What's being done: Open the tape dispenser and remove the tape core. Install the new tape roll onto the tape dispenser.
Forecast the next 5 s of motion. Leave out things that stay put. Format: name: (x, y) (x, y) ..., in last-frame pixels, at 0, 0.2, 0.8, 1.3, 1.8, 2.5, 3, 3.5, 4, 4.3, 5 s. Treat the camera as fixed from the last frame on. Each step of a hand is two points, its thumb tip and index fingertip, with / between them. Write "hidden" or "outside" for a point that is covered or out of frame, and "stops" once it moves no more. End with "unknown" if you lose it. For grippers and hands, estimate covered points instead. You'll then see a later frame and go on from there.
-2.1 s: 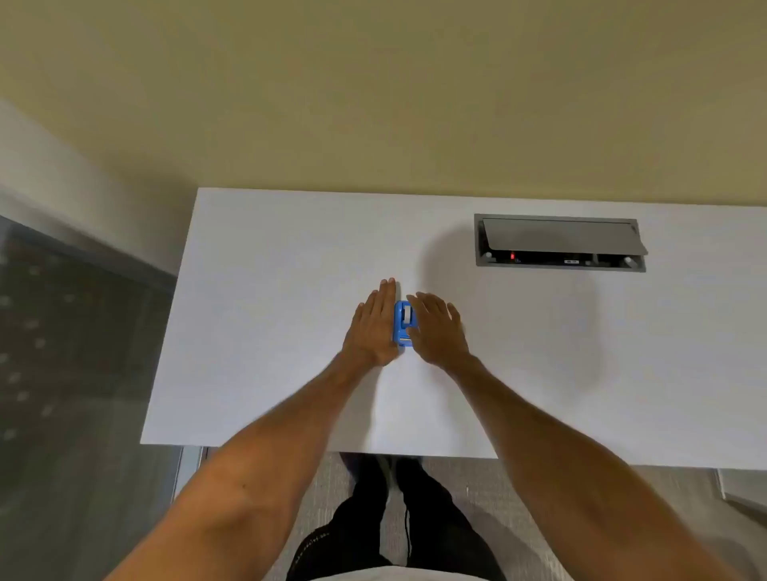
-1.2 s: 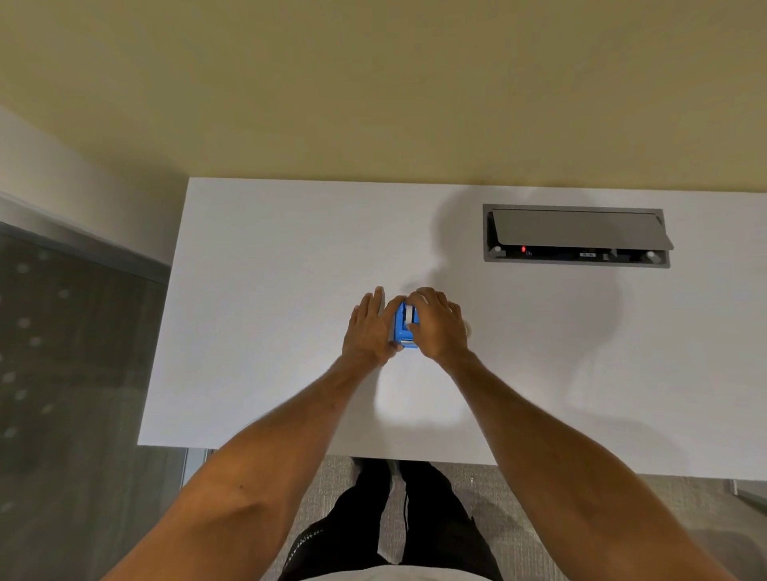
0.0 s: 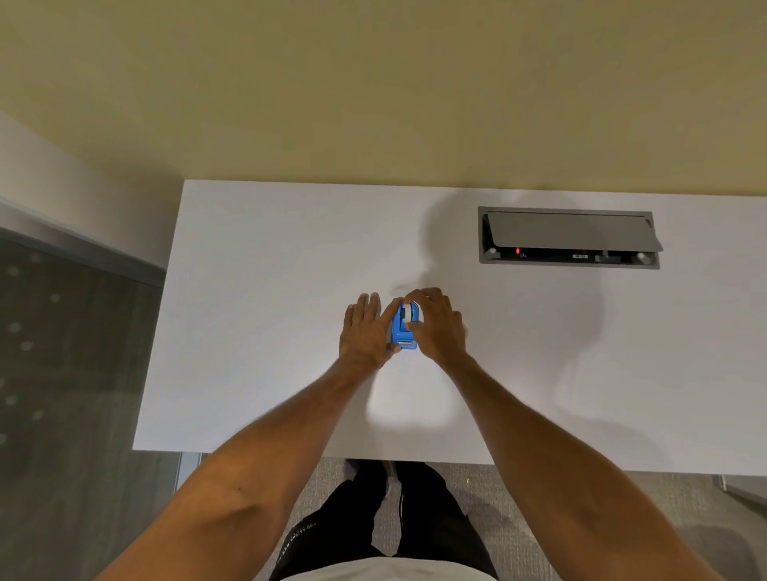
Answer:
white empty tape core ring: (407, 313) (409, 310) (403, 304) (405, 319) (408, 320) (399, 329) (366, 313) (345, 312) stops
black tape spindle hub: hidden hidden (400, 302) (401, 317) (404, 317) (406, 325) (397, 320) (391, 313) (394, 310) (396, 307) (413, 324)
left hand: (400, 343)/(391, 297) (399, 345)/(392, 298) (387, 308)/(398, 315) (397, 309)/(414, 321) (398, 310)/(411, 320) (400, 321)/(399, 333) (382, 310)/(368, 313) (349, 324)/(348, 305) (354, 320)/(343, 302) (372, 307)/(373, 289) (406, 331)/(406, 323)
right hand: (407, 321)/(412, 300) (406, 319)/(412, 298) (406, 316)/(408, 295) (412, 328)/(407, 306) (414, 330)/(411, 306) (402, 337)/(399, 318) (399, 327)/(400, 316) (393, 317)/(397, 314) (395, 315)/(396, 302) (396, 313)/(402, 304) (416, 329)/(421, 324)

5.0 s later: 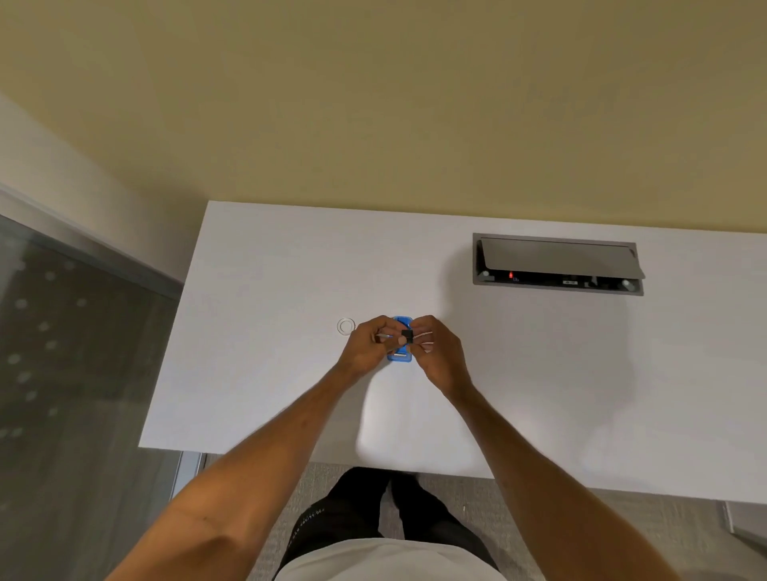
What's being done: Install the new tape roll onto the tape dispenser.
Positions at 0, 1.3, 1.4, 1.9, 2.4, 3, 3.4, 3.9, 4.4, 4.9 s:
black tape spindle hub: (407, 335) (412, 330) (412, 326) (406, 317) (404, 321) (403, 326) (408, 334) (407, 337) (415, 336) (408, 324)
clear tape roll: hidden (452, 347) (451, 343) (421, 325) (414, 328) (405, 329) (411, 337) (413, 338) (413, 337) (404, 324)
left hand: (401, 342)/(401, 335) (405, 327)/(413, 325) (404, 324)/(413, 326) (399, 316)/(407, 313) (395, 319)/(400, 318) (392, 321)/(400, 318) (397, 334)/(407, 327) (395, 334)/(404, 330) (399, 333)/(407, 326) (396, 316)/(396, 322)
right hand: (410, 340)/(415, 336) (439, 354)/(454, 343) (435, 348)/(450, 340) (417, 337)/(428, 313) (406, 343)/(417, 322) (401, 340)/(409, 321) (404, 347)/(414, 326) (409, 353)/(416, 327) (411, 350)/(418, 324) (400, 339)/(404, 314)

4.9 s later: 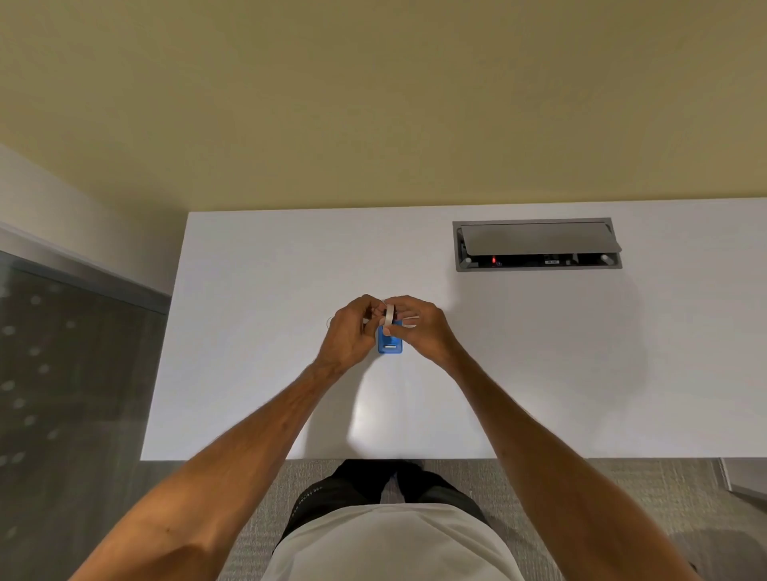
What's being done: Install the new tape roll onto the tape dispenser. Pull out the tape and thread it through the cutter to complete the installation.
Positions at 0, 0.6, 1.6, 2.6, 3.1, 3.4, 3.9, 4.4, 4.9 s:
left hand: (380, 308)/(381, 314) (379, 341)/(370, 304) (385, 346)/(375, 309) (380, 342)/(376, 308) (382, 347)/(375, 312) (382, 347)/(374, 312) (387, 335)/(384, 310) stops

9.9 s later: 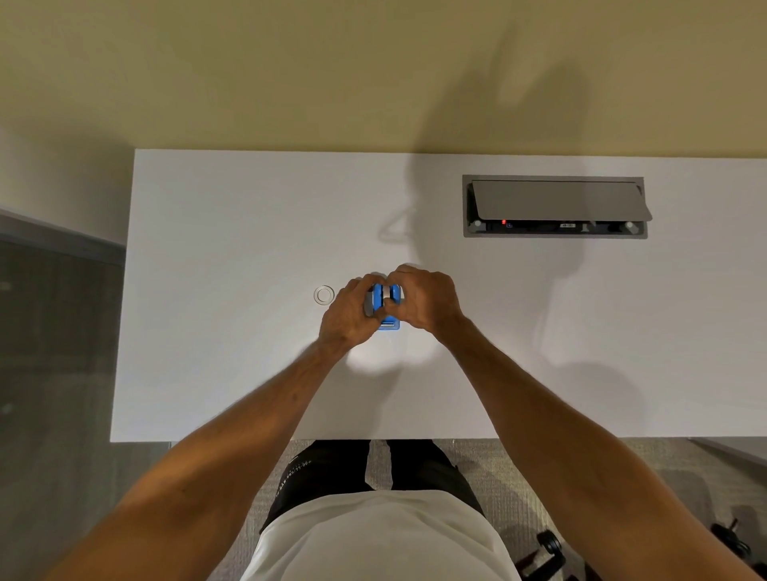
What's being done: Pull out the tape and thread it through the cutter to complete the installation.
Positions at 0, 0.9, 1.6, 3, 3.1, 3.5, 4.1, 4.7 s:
left hand: (388, 307)/(382, 282) (385, 312)/(383, 283) (386, 305)/(384, 283) (389, 308)/(384, 285) (388, 308)/(383, 286) (389, 309)/(383, 285) (379, 313)/(387, 287) (366, 309)/(381, 288)
right hand: (379, 300)/(394, 288) (379, 297)/(392, 285) (385, 294)/(395, 286) (385, 294)/(392, 290) (388, 291)/(395, 293) (384, 294)/(391, 288) (403, 301)/(402, 305) (382, 291)/(384, 306)

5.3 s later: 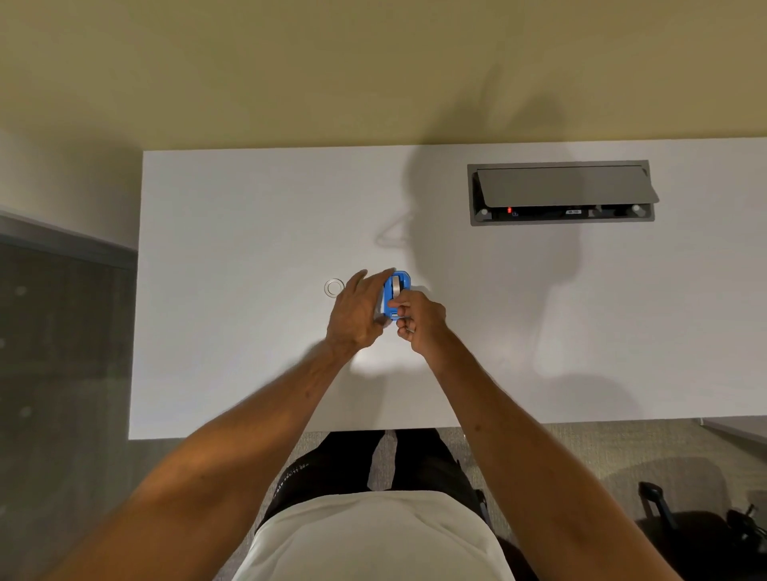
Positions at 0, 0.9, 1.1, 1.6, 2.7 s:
left hand: (390, 323)/(387, 277) (398, 317)/(381, 277) (399, 316)/(380, 278) (385, 334)/(380, 278) (383, 313)/(374, 268)
right hand: (392, 303)/(395, 306) (402, 321)/(401, 327) (401, 320)/(400, 326) (400, 317)/(399, 321) (407, 318)/(411, 330)

